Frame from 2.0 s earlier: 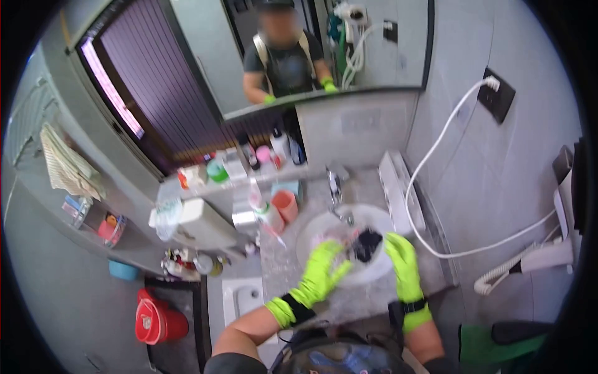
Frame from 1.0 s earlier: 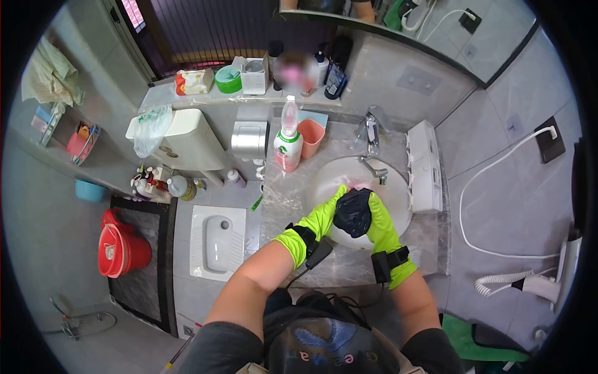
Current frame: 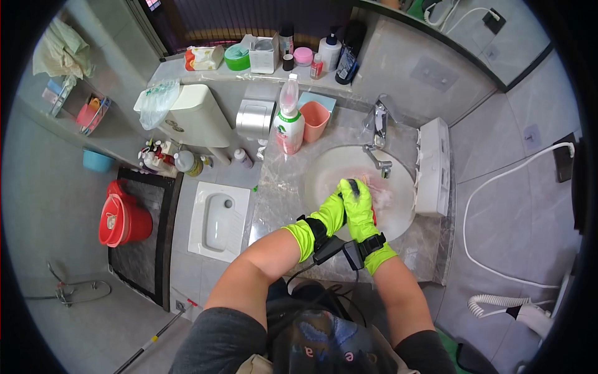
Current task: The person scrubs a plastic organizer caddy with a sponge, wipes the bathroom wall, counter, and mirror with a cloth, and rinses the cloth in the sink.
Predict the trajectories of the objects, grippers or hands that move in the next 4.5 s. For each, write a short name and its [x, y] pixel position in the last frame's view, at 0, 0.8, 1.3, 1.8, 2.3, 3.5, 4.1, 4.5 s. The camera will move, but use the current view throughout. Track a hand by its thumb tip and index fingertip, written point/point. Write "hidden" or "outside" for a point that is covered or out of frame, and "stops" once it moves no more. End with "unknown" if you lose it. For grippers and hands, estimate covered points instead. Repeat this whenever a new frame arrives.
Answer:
dark navy cloth: [352, 190] [349, 209] [313, 192] [352, 176] outside hidden hidden hidden
left hand: [344, 185]/[358, 185] [345, 200]/[343, 203] [286, 154]/[311, 166] [246, 143]/[283, 106] outside outside outside outside
right hand: [342, 184]/[344, 185] [369, 195]/[358, 206] [376, 239]/[368, 214] [356, 185]/[395, 173] outside unknown

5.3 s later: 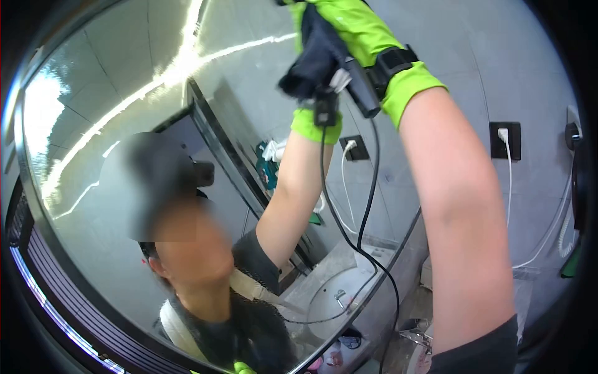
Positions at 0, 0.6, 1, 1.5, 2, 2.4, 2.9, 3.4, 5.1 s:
dark navy cloth: [318, 51] [299, 233] [346, 276] [422, 209] [322, 359] [221, 371] [142, 348] [102, 314] [401, 259]
left hand: [240, 366]/[202, 358] outside/[183, 356] outside/[185, 349] outside/[187, 351] outside/[213, 353] outside outside outside [225, 362]/[171, 346]
right hand: outside [271, 275]/[261, 247] [338, 300]/[326, 265] [417, 192]/[425, 180] [323, 369]/[331, 339] [234, 365]/[194, 359] [139, 344]/[129, 332] [95, 306]/[91, 301] [407, 228]/[410, 218]

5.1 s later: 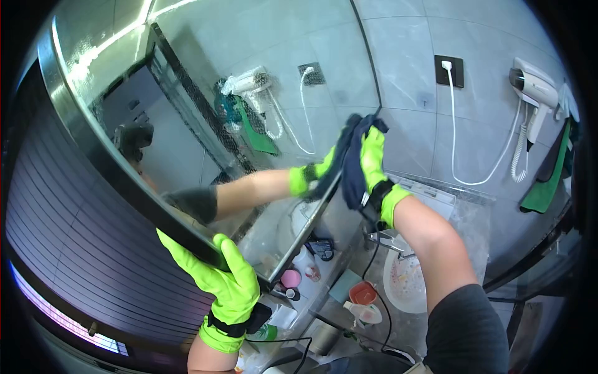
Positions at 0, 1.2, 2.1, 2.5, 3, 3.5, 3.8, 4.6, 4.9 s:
dark navy cloth: [359, 161] [490, 270] [454, 318] [454, 312] hidden hidden hidden hidden hidden
left hand: [216, 243]/[163, 229] [229, 245]/[174, 230] outside unknown
right hand: [361, 132]/[364, 125] [494, 241]/[492, 221] [458, 316]/[455, 309] [455, 303]/[451, 294] outside outside outside outside outside

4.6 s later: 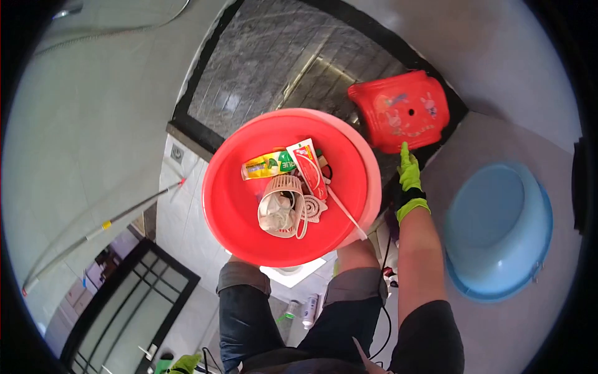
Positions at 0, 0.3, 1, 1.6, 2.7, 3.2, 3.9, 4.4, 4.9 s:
dark navy cloth: hidden hidden [200, 367] [200, 367] [204, 366] [202, 367] [203, 367] [208, 373] [233, 367]
red plastic stool: [402, 112] [404, 109] [344, 24] [147, 281] [200, 304] [214, 290] [196, 335] hidden hidden
left hand: [216, 304]/[212, 303] [226, 307]/[221, 307] [230, 343]/[234, 342] [261, 348]/[270, 351] [198, 363]/[209, 372] [200, 360]/[212, 370] [199, 362]/[207, 370] [198, 367]/[208, 373] [210, 373]/outside
right hand: [403, 146]/[402, 151] [411, 129]/[407, 129] [327, 165]/[405, 104] [144, 304]/[129, 285] [195, 308]/[195, 303] [205, 291]/[205, 286] [181, 333]/[184, 332] [198, 367]/outside [220, 364]/[230, 365]

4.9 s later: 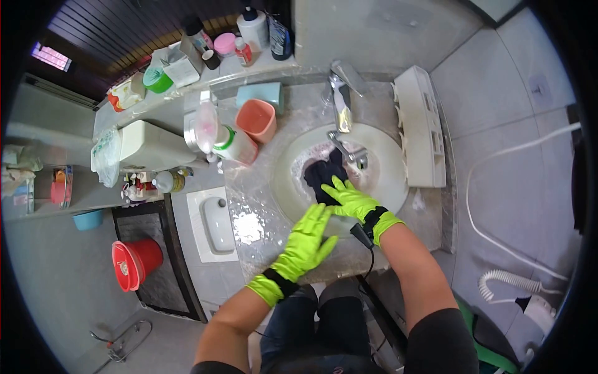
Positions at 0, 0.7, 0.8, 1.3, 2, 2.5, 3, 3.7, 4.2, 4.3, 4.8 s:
dark navy cloth: [326, 176] [321, 190] [318, 196] [316, 200] [315, 197] [338, 187] [352, 172] [347, 173] [355, 205] stops
left hand: [333, 239]/[325, 209] [315, 174]/[323, 175] [312, 181]/[323, 181] [310, 215]/[310, 205] [312, 216]/[309, 206] [324, 175]/[325, 176] [350, 167]/[354, 164] [359, 176]/[359, 170] [339, 189]/[342, 186] [341, 180]/[355, 185] [350, 186]/[356, 186]
right hand: [331, 211]/[327, 185] [315, 196]/[316, 190] [313, 197]/[317, 189] [338, 192]/[337, 179] [338, 182]/[336, 176] [365, 112]/[364, 93] [366, 97]/[336, 74] [368, 79]/[359, 61] [370, 183]/[356, 180] [370, 174]/[361, 172] [356, 173]/[353, 173]

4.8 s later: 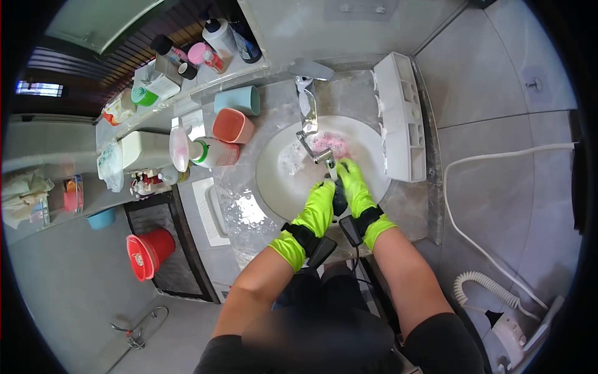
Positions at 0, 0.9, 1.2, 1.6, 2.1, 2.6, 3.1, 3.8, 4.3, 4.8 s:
dark navy cloth: [338, 196] [329, 182] [319, 189] [361, 183] [329, 192] [335, 186] [331, 183] [319, 194] [333, 178] [329, 179]
left hand: [329, 179]/[336, 178] [333, 173]/[340, 176] [303, 177]/[309, 180] [320, 166]/[342, 177] [308, 166]/[327, 169] [313, 176]/[322, 178] [307, 159]/[334, 167] [305, 173]/[322, 171] [308, 181]/[311, 171] [282, 176]/[284, 176]
right hand: [332, 166]/[331, 166] [322, 172]/[325, 172] [328, 171]/[326, 172] [356, 188]/[352, 181] [335, 187]/[343, 169] [348, 173]/[347, 158] [347, 203]/[342, 188] [338, 179]/[335, 175] [358, 168]/[356, 161] [375, 167]/[376, 161]

